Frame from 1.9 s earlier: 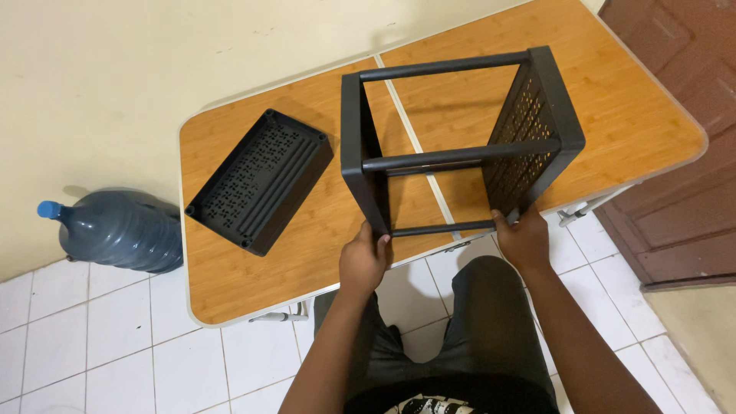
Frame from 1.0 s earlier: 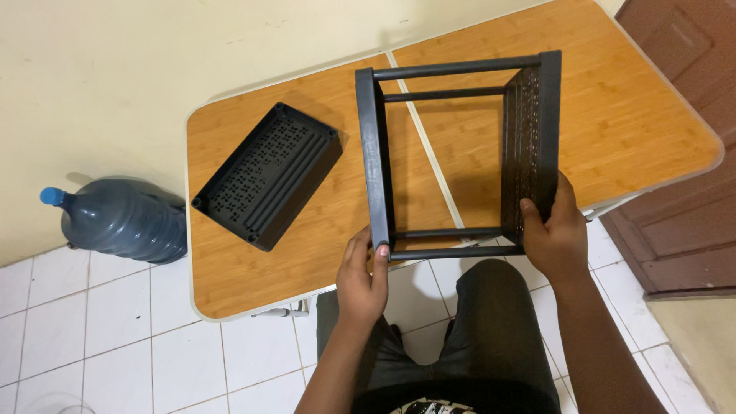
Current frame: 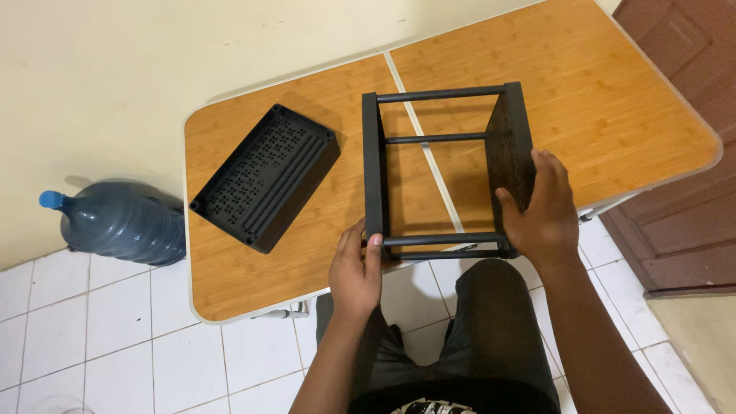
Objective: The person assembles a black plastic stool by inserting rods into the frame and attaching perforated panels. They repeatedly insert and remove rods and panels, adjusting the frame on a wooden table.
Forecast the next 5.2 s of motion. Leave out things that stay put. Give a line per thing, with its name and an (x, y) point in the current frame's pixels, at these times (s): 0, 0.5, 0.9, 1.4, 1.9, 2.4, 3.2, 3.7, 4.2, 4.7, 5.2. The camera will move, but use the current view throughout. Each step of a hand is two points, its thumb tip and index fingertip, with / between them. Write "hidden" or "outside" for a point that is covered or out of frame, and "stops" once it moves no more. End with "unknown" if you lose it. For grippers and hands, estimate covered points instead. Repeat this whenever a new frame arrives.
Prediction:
left hand: (377, 235)/(366, 221) (393, 249)/(373, 227) (391, 246)/(362, 210) stops
right hand: (500, 190)/(538, 148) (495, 221)/(504, 205) (435, 251)/(439, 226) (394, 244)/(396, 228) (391, 241)/(397, 232) (391, 240)/(401, 234) stops

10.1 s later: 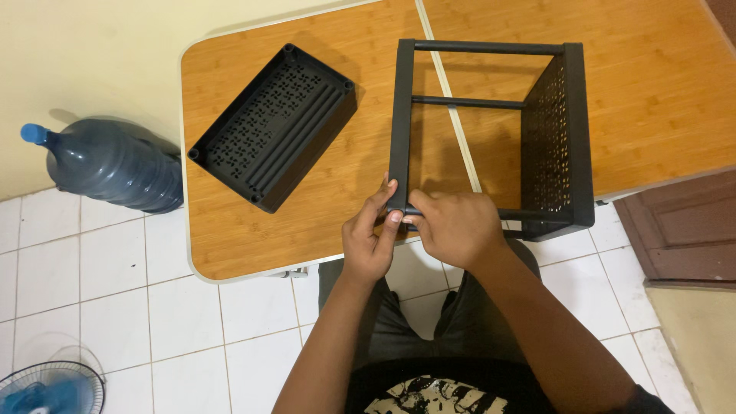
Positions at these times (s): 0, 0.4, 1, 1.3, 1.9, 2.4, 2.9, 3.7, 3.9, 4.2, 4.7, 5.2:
black perforated panel with four rods: (545, 144) (546, 145) (546, 145) (545, 144) (547, 145) (550, 144) (547, 147) (551, 147) (551, 143) (553, 143) (566, 142) (593, 152)
left hand: (398, 210)/(394, 184) (399, 210)/(393, 184) (399, 209)/(394, 183) (397, 209)/(393, 184) (396, 209)/(392, 183) (396, 210)/(391, 184) (396, 209)/(392, 182) (398, 215)/(382, 182) (407, 219)/(387, 194) (411, 230)/(395, 213) (406, 222)/(386, 203) (411, 215)/(388, 200)
right hand: (412, 217)/(425, 212) (411, 218)/(425, 212) (412, 218)/(422, 210) (410, 217)/(425, 212) (409, 218)/(427, 213) (410, 219)/(426, 213) (410, 217)/(423, 209) (450, 242)/(454, 240) (464, 238)/(464, 212) (476, 242)/(473, 222) (490, 234)/(480, 214) (515, 226)/(503, 203)

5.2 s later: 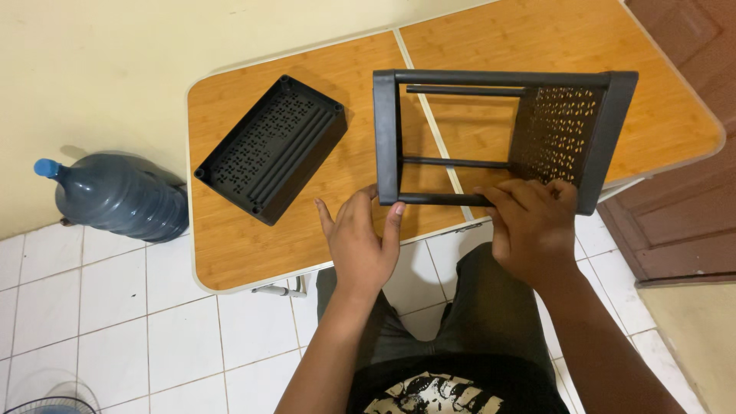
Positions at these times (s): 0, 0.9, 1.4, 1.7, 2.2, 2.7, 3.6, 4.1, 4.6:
black perforated panel with four rods: (550, 138) (562, 123) (563, 124) (561, 118) (558, 118) (554, 117) (555, 119) stops
black perforated tray panel: (389, 138) (396, 131) (398, 123) (398, 121) (397, 119) (392, 121) stops
left hand: (399, 204)/(379, 194) (406, 194)/(387, 161) (405, 181)/(403, 130) (420, 181)/(410, 136) (414, 173)/(406, 134) (415, 174)/(401, 138) (411, 173)/(399, 141) (410, 167)/(397, 140) (407, 171)/(394, 146)
right hand: (492, 210)/(480, 190) (429, 180)/(448, 145) (413, 169)/(430, 148) (422, 168)/(438, 154) (418, 163)/(428, 149) (413, 164)/(429, 153) (415, 163)/(429, 157) (412, 165)/(430, 162) (415, 170)/(430, 163)

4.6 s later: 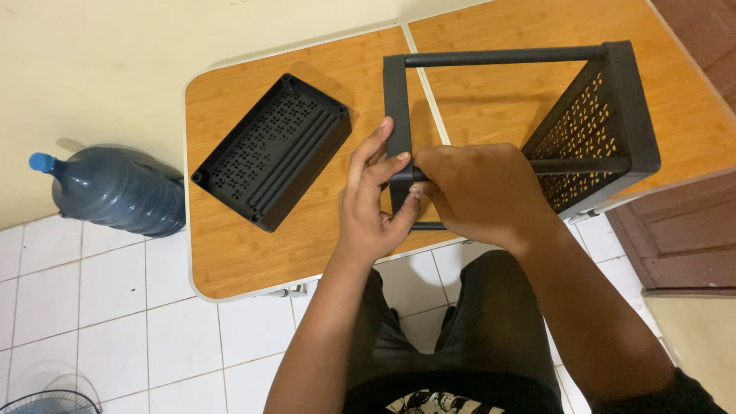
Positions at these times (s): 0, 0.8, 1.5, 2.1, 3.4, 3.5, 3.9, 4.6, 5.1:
black perforated panel with four rods: (575, 136) (571, 133) (578, 128) (525, 167) stops
black perforated tray panel: (399, 136) (394, 142) (363, 161) (328, 190) (324, 189) (321, 189) (292, 179) (276, 135) (280, 133)
left hand: (416, 187)/(403, 161) (402, 184)/(387, 158) (360, 197)/(326, 175) (296, 228)/(254, 220) (265, 251)/(241, 240) (260, 250)/(235, 240) (263, 250)/(217, 240) (270, 202)/(216, 196) (269, 191)/(226, 190)
right hand: (424, 186)/(441, 180) (414, 191)/(425, 170) (415, 176)/(422, 154) (387, 250)/(390, 217) (413, 190)/(404, 148) (408, 188)/(405, 149) (379, 168)/(375, 135) (349, 117)/(348, 88) (348, 111)/(348, 89)

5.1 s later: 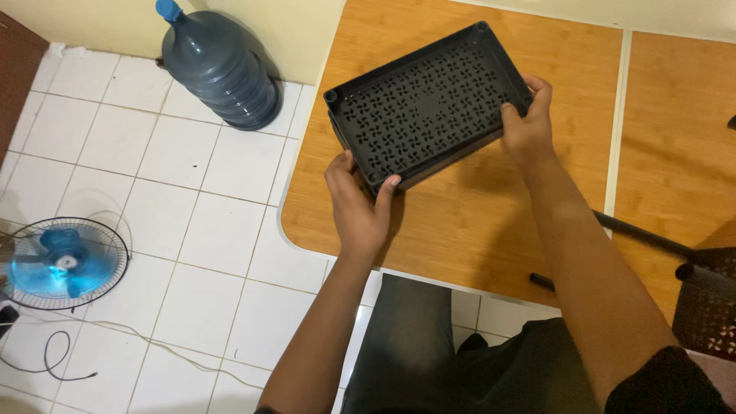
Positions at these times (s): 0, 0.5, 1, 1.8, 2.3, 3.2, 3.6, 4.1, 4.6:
black perforated tray panel: (428, 106) (432, 109) (428, 121) (423, 126) (417, 119) (409, 112) (408, 115) (418, 127) (418, 127)
black tray stack holding spare rods: (439, 164) (445, 168) (422, 193) (408, 202) (409, 192) (405, 187) (407, 188) (428, 239) (428, 239)
left hand: (397, 176)/(349, 153) (379, 167)/(352, 151) (338, 146)/(326, 110) (331, 134)/(325, 97) (330, 138)/(318, 102) (326, 131)/(311, 97) (336, 131)/(312, 94) (428, 146)/(410, 94) (549, 202)/(546, 132)
right hand: (507, 106)/(523, 80) (512, 124)/(533, 96) (493, 161)/(532, 127) (456, 188)/(524, 146) (462, 183)/(521, 135) (467, 177)/(510, 125) (471, 180)/(522, 126) (528, 195)/(597, 140) (604, 247)/(719, 199)

